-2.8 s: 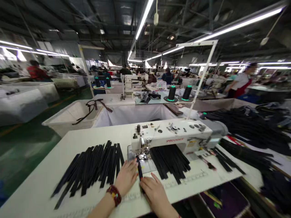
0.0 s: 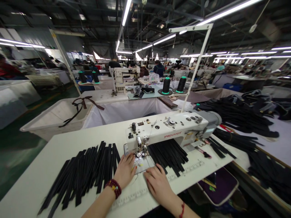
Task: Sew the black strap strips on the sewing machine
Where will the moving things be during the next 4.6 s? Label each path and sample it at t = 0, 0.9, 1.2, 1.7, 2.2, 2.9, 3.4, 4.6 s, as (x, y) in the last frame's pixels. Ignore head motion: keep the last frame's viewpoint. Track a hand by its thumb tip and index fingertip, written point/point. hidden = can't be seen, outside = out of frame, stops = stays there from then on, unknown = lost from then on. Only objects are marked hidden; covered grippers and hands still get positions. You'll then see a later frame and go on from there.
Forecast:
black strap strip: hidden hidden hidden (155, 156) (144, 194) (140, 175) (139, 172) (138, 166)
left hand: (134, 166)/(136, 157) (133, 164)/(135, 157) (132, 152)/(134, 151) (147, 205)/(152, 188) (138, 202)/(141, 196) (134, 171)/(137, 162) (134, 169)/(137, 160) (133, 166)/(136, 158)
right hand: (149, 178)/(143, 174) (151, 183)/(147, 178) (158, 166)/(157, 162) (163, 164)/(160, 167) (161, 210)/(154, 210) (146, 188)/(141, 189) (144, 186)/(141, 188) (142, 182)/(138, 177)

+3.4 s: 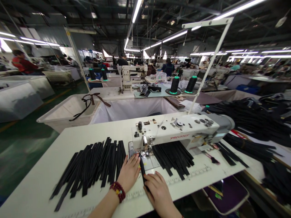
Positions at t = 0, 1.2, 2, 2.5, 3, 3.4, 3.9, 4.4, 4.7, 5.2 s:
black strap strip: (143, 171) (142, 164) (140, 155) (135, 153) (131, 150) (130, 183) (143, 172) (142, 166) (141, 167) (143, 171)
right hand: (147, 185)/(144, 186) (145, 181)/(141, 176) (141, 165)/(139, 160) (142, 164)/(139, 162) (144, 165)/(139, 162) (138, 195)/(131, 191) (147, 193)/(143, 189) (145, 185)/(141, 177) (147, 185)/(141, 178) (149, 196)/(145, 187)

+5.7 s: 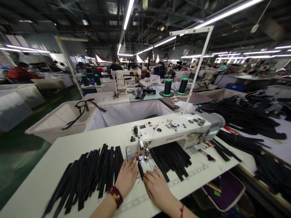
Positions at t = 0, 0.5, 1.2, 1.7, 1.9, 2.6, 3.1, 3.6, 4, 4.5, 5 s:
black strap strip: (140, 168) (138, 161) hidden hidden hidden (120, 154) stops
black strap strip: hidden hidden hidden hidden hidden (159, 176) (141, 179) (142, 176) (143, 179) (142, 177) (140, 168)
left hand: (135, 171)/(139, 163) (135, 168)/(138, 160) (135, 168)/(137, 160) (136, 167)/(138, 160) (133, 166)/(137, 160) (125, 174)/(131, 168) (134, 178)/(139, 169) (135, 174)/(140, 165) (136, 175)/(140, 165) (136, 174)/(139, 165) (136, 170)/(138, 161)
right hand: (145, 183)/(141, 180) (142, 169)/(141, 169) (153, 186)/(146, 180) (156, 188)/(147, 183) (163, 182)/(158, 175) (171, 197)/(165, 192) (150, 199)/(145, 199) (151, 197)/(144, 196) (149, 202)/(144, 199) (148, 201)/(144, 193) (144, 184)/(141, 179)

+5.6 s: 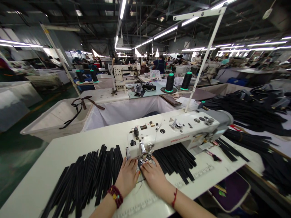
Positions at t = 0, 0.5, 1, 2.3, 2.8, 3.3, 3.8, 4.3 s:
black strap strip: (139, 163) (138, 162) (130, 159) (140, 176) (142, 171) (143, 176) (143, 176) (141, 167)
right hand: (143, 171)/(140, 168) (144, 170)/(140, 166) (146, 170)/(140, 166) (145, 196)/(140, 193) (147, 189)/(141, 186) (149, 201)/(144, 194) (148, 201)/(146, 195) (147, 184)/(141, 179)

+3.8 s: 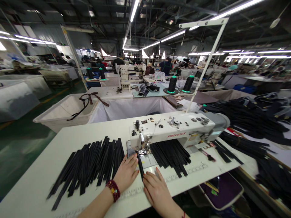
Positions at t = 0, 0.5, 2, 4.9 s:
black strap strip: (140, 166) (139, 158) hidden (122, 155)
pile of black strap strips: (170, 156) (170, 156) (170, 156) (168, 149)
left hand: (137, 170)/(139, 161) (136, 165)/(139, 156) (133, 157)/(137, 154) (125, 188)/(133, 180)
right hand: (143, 186)/(141, 181) (143, 173)/(139, 168) (146, 179)/(141, 175) (166, 151)/(165, 143)

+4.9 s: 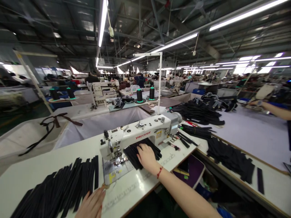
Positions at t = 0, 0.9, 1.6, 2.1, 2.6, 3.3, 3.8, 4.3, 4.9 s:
black strap strip: (96, 172) (96, 172) (96, 172) (87, 172) (87, 181) stops
black strap strip: hidden hidden hidden (151, 159) (117, 193) (117, 179) (117, 179) (117, 178) (116, 169)
left hand: (100, 207)/(108, 193) (147, 156)/(146, 149) (138, 189)/(137, 170) (85, 194)/(92, 183) (107, 195)/(114, 183) (111, 181)/(115, 171) (111, 181)/(116, 171) (112, 182)/(117, 172) (111, 178)/(116, 169)
right hand: (139, 154)/(138, 147) (154, 166)/(155, 146) (153, 172)/(151, 165) (156, 167)/(156, 167) (124, 207)/(117, 206) (123, 193)/(116, 189) (123, 196)/(116, 191) (122, 194)/(117, 192) (119, 179)/(116, 177)

